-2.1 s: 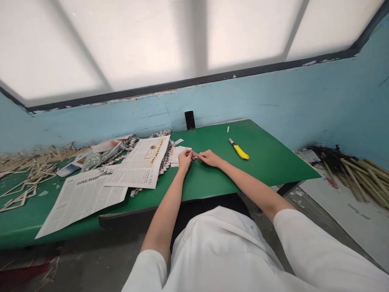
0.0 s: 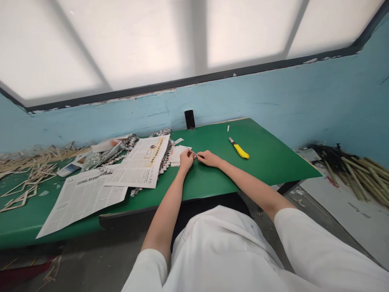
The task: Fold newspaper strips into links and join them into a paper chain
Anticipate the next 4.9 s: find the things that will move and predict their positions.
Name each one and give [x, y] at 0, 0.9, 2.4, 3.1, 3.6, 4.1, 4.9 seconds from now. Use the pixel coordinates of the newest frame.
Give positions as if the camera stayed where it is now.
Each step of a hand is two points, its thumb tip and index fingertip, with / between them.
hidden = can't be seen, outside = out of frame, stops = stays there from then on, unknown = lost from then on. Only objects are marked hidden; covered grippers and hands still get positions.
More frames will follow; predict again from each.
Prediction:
folded newspaper strip: [194, 153] [193, 153] [193, 153] [196, 154] [193, 152] [195, 150] [196, 145]
right hand: [197, 157]/[200, 161] [196, 156]/[202, 161] [195, 156]/[200, 160] [198, 157]/[200, 160] [196, 156]/[198, 159] [197, 152]/[195, 150] [200, 148]/[199, 150]

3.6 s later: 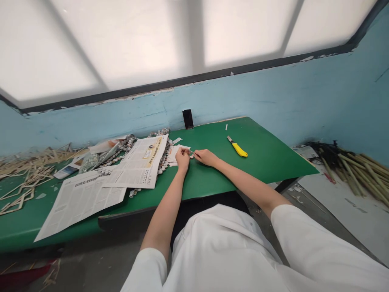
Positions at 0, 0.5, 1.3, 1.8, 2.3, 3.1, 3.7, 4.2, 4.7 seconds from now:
left hand: [187, 149]/[187, 151] [193, 149]/[193, 151] [190, 148]/[190, 150] [191, 150]/[192, 153] [192, 149]/[192, 153] stops
right hand: [194, 155]/[197, 158] [195, 152]/[193, 150] [198, 148]/[197, 149] [196, 152]/[194, 153] [194, 154]/[194, 156] stops

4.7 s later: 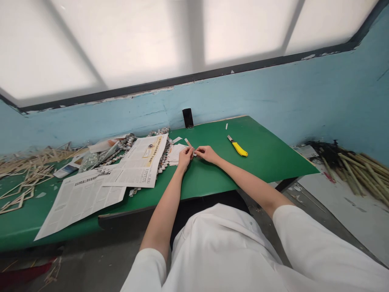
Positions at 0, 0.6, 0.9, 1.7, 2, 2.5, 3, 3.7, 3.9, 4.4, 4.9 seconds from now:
folded newspaper strip: [189, 144] [199, 147] [199, 149] [199, 149] [198, 150] hidden hidden [199, 150] hidden hidden hidden
left hand: [194, 147]/[193, 152] [200, 150]/[200, 154] [200, 150]/[200, 154] [199, 150]/[200, 153] [199, 150]/[200, 154] [197, 149]/[198, 153] [196, 147]/[198, 153] [198, 150]/[199, 153] [198, 153]/[200, 155] [198, 157]/[200, 154] [200, 154]/[202, 155]

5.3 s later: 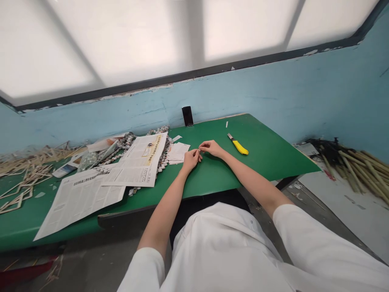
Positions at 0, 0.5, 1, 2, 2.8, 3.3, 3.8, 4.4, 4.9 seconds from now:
left hand: [201, 150]/[202, 154] [199, 149]/[201, 153] [200, 149]/[201, 151] [197, 147]/[198, 152] [196, 148]/[194, 148] [196, 148]/[193, 148] [196, 157]/[196, 152] [195, 153]/[197, 150] [199, 152]/[198, 153]
right hand: [199, 149]/[199, 149] [198, 148]/[199, 149] [200, 146]/[200, 147] [196, 150]/[199, 152] [197, 150]/[195, 150] [196, 151]/[197, 152] [194, 155]/[199, 156] [200, 144]/[202, 146] [202, 142]/[204, 144]

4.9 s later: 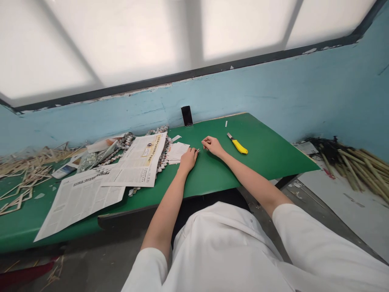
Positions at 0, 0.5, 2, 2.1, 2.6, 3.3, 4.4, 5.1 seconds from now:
folded newspaper strip: hidden [205, 141] hidden hidden [197, 146] stops
left hand: [198, 152]/[198, 153] [197, 152]/[198, 149] [193, 144]/[193, 146] [193, 144]/[193, 146] [194, 145]/[193, 146] [195, 145]/[194, 145] [197, 146]/[195, 145] [198, 147]/[197, 145]
right hand: [201, 141]/[204, 144] [201, 142]/[201, 142] [198, 145]/[201, 145] [197, 146]/[201, 146] [197, 147]/[196, 149] [197, 147]/[198, 151] [198, 146]/[199, 150] [198, 144]/[199, 148]

